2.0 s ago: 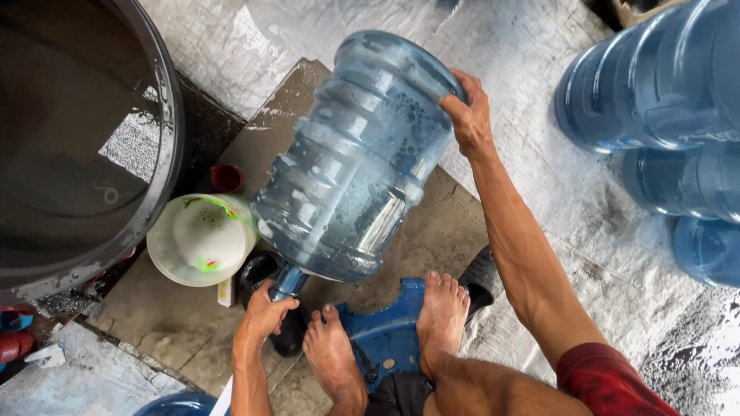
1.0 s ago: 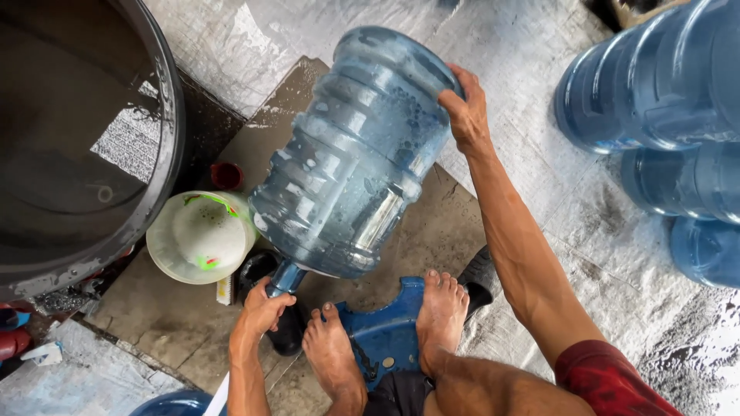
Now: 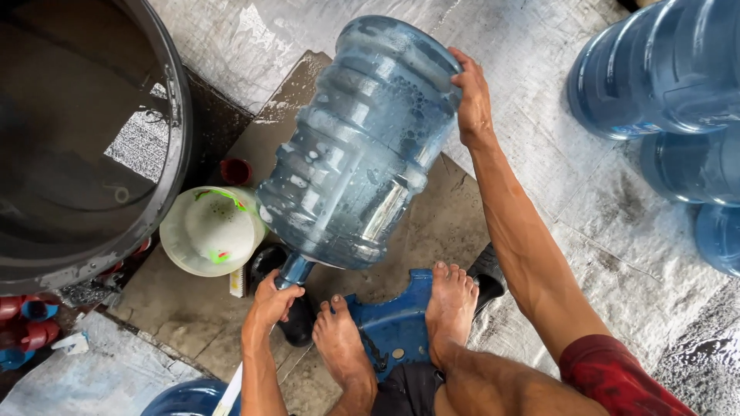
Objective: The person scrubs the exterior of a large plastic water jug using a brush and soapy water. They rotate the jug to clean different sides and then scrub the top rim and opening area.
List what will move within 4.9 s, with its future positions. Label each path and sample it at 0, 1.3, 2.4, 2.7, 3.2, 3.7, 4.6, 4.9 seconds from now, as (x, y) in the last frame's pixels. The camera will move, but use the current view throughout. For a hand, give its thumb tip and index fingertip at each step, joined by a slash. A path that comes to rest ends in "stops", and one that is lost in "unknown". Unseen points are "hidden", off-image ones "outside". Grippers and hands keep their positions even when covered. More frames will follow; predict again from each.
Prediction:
large blue plastic water jug: (356, 148) (388, 158) (376, 156) (366, 157) (334, 133) (320, 138) (325, 141) (327, 143)
long white bottle brush with blue head: (275, 300) (296, 310) (290, 300) (285, 294) (292, 281) (308, 295) stops
left hand: (299, 290)/(280, 268) (322, 302)/(307, 286) (312, 291)/(298, 283) (310, 286)/(290, 277) (309, 278)/(293, 270) (332, 275)/(320, 279) (338, 273)/(323, 280) (340, 273)/(326, 280)
right hand: (456, 76)/(448, 50) (455, 187)/(450, 173) (434, 192)/(422, 182) (426, 189)/(415, 187) (376, 187)/(383, 152) (332, 234)/(344, 177) (338, 233)/(369, 177) (342, 235)/(373, 178)

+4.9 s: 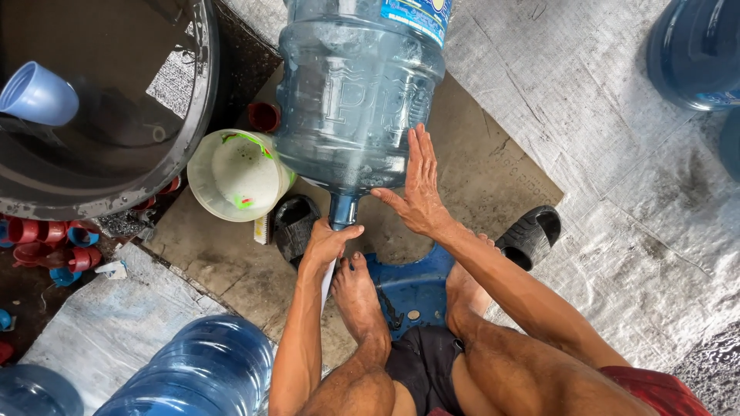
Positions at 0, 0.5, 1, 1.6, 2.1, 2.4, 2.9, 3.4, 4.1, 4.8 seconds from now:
large blue plastic water jug: (361, 87) (369, 71) (412, 54) (430, 45) (437, 56) (439, 56) (444, 49) (463, 46) (466, 41) (499, 44)
long white bottle brush with blue head: (335, 248) (336, 241) (365, 226) (366, 237) (367, 276) (363, 251) (375, 264) (365, 242) (377, 257) (382, 257)
left hand: (363, 229)/(348, 235) (362, 208)/(348, 209) (390, 227)/(348, 199) (372, 247)/(357, 219) (360, 269)/(362, 305) (369, 264)/(365, 280) (396, 269)/(376, 278) (375, 255)/(363, 263) (395, 274)/(380, 271) (398, 278)/(379, 277)
right hand: (369, 189)/(408, 130) (389, 160)/(439, 107) (363, 179)/(361, 176) (369, 164)/(369, 168) (381, 182)/(379, 175) (373, 178)/(373, 178) (384, 181)/(380, 174) (386, 179)/(384, 168) (385, 167)/(394, 174) (404, 157)/(404, 158)

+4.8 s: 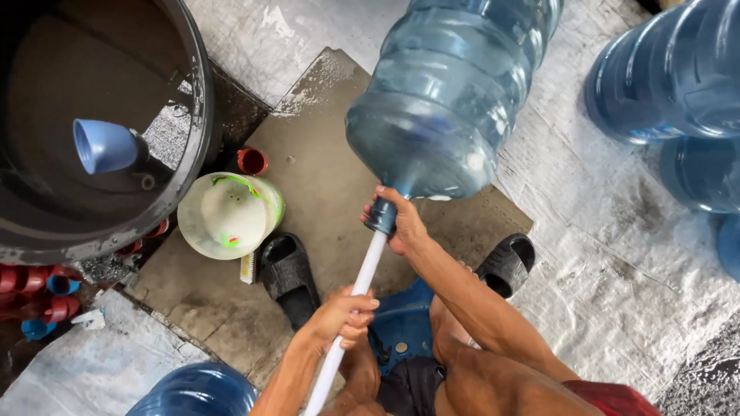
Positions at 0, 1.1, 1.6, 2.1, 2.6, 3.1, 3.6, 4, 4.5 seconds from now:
large blue plastic water jug: (451, 92) (457, 86) (444, 91) (454, 97) (480, 104) (486, 107) (479, 101) (491, 107) (488, 104)
long white bottle brush with blue head: (363, 283) (365, 283) (360, 289) (367, 267) (376, 283) (371, 279) (377, 287) (378, 289) (360, 297)
left hand: (378, 303)/(361, 303) (367, 304)/(356, 307) (376, 313)/(364, 312) (364, 284)/(359, 287) (393, 302)/(378, 299) (376, 304)/(361, 311) (395, 301)/(381, 301) (393, 308)/(374, 310) (377, 317)/(361, 316)
right hand: (378, 190)/(378, 191) (380, 195)/(381, 190) (401, 206)/(388, 198) (389, 208)/(382, 198) (391, 205)/(393, 211) (411, 212)/(401, 206) (407, 207)/(397, 202) (416, 212)/(402, 205) (387, 196)/(389, 194)

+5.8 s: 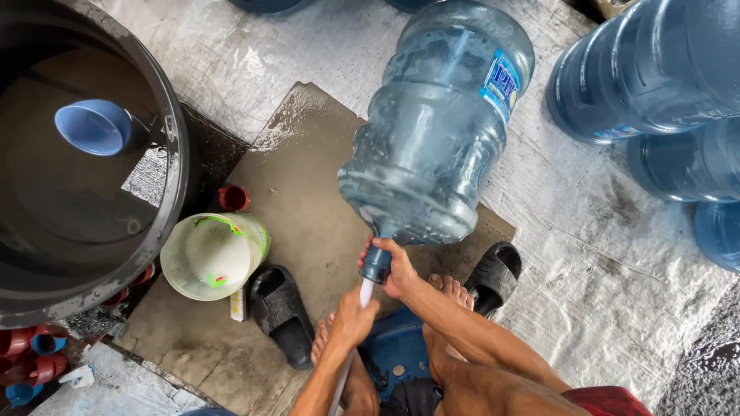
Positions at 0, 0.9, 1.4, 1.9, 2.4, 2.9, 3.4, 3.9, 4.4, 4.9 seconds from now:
large blue plastic water jug: (437, 127) (401, 175) (391, 185) (355, 190) (373, 128) (402, 100) (493, 108) (408, 165) (396, 134) (384, 183)
long white bottle brush with blue head: (367, 291) (314, 381) (316, 386) outside (307, 403) (264, 350) (235, 315) (221, 380) (199, 347) (199, 347)
left hand: (372, 304)/(367, 308) (354, 335)/(354, 351) (352, 335)/(372, 300) (346, 361)/(357, 342) (375, 317)/(353, 307) unknown
right hand: (374, 241)/(371, 239) (386, 210)/(374, 211) (394, 187)/(385, 191) (369, 221)/(350, 213) (370, 187)/(356, 191) (369, 180)/(344, 176) (491, 166)/(475, 148) (427, 211)/(399, 202) (353, 225)/(321, 239) (504, 141)/(505, 128)

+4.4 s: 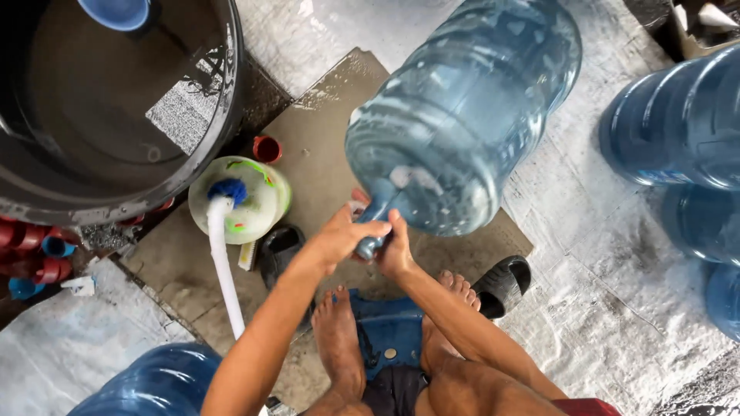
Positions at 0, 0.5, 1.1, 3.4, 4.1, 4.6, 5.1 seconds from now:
large blue plastic water jug: (460, 121) (429, 168) (440, 147) hidden (313, 103) (401, 184) (423, 162)
left hand: (388, 229)/(373, 213) (328, 278)/(308, 252) (274, 224)/(260, 222) unknown
right hand: (395, 201)/(358, 207) (556, 155)/(557, 144) (592, 186)/(598, 193) unknown

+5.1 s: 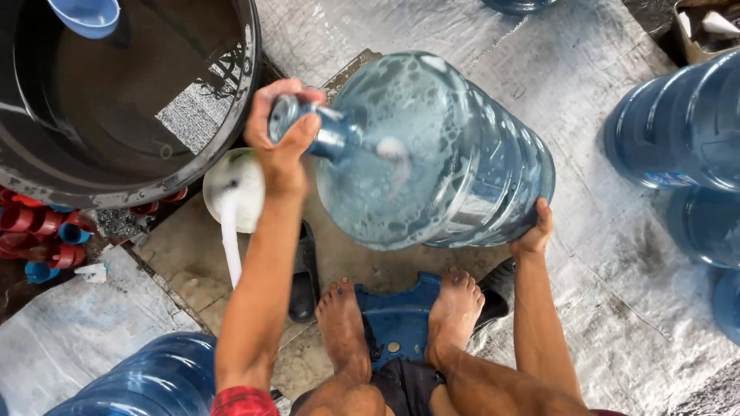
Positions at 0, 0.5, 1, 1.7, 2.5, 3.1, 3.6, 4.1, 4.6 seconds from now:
large blue plastic water jug: (430, 156) (460, 113) (495, 114) (476, 92) (452, 91) (424, 89) (483, 107) (463, 113) (478, 118)
small hand scrub brush: (251, 250) (251, 250) (251, 250) (262, 243) (309, 203) (403, 124) (451, 52) outside (433, 84)
left hand: (328, 120)/(301, 87) (533, 90)/outside (278, 204)/(277, 200) (273, 247)/(256, 249) (270, 195)/(274, 194) (426, 141)/(411, 89) (457, 64)/(468, 11) (448, 32)/outside (452, 101)/(438, 43)
right hand: (543, 199)/(528, 193) (584, 151)/(610, 102) (598, 51)/(583, 34) outside unknown

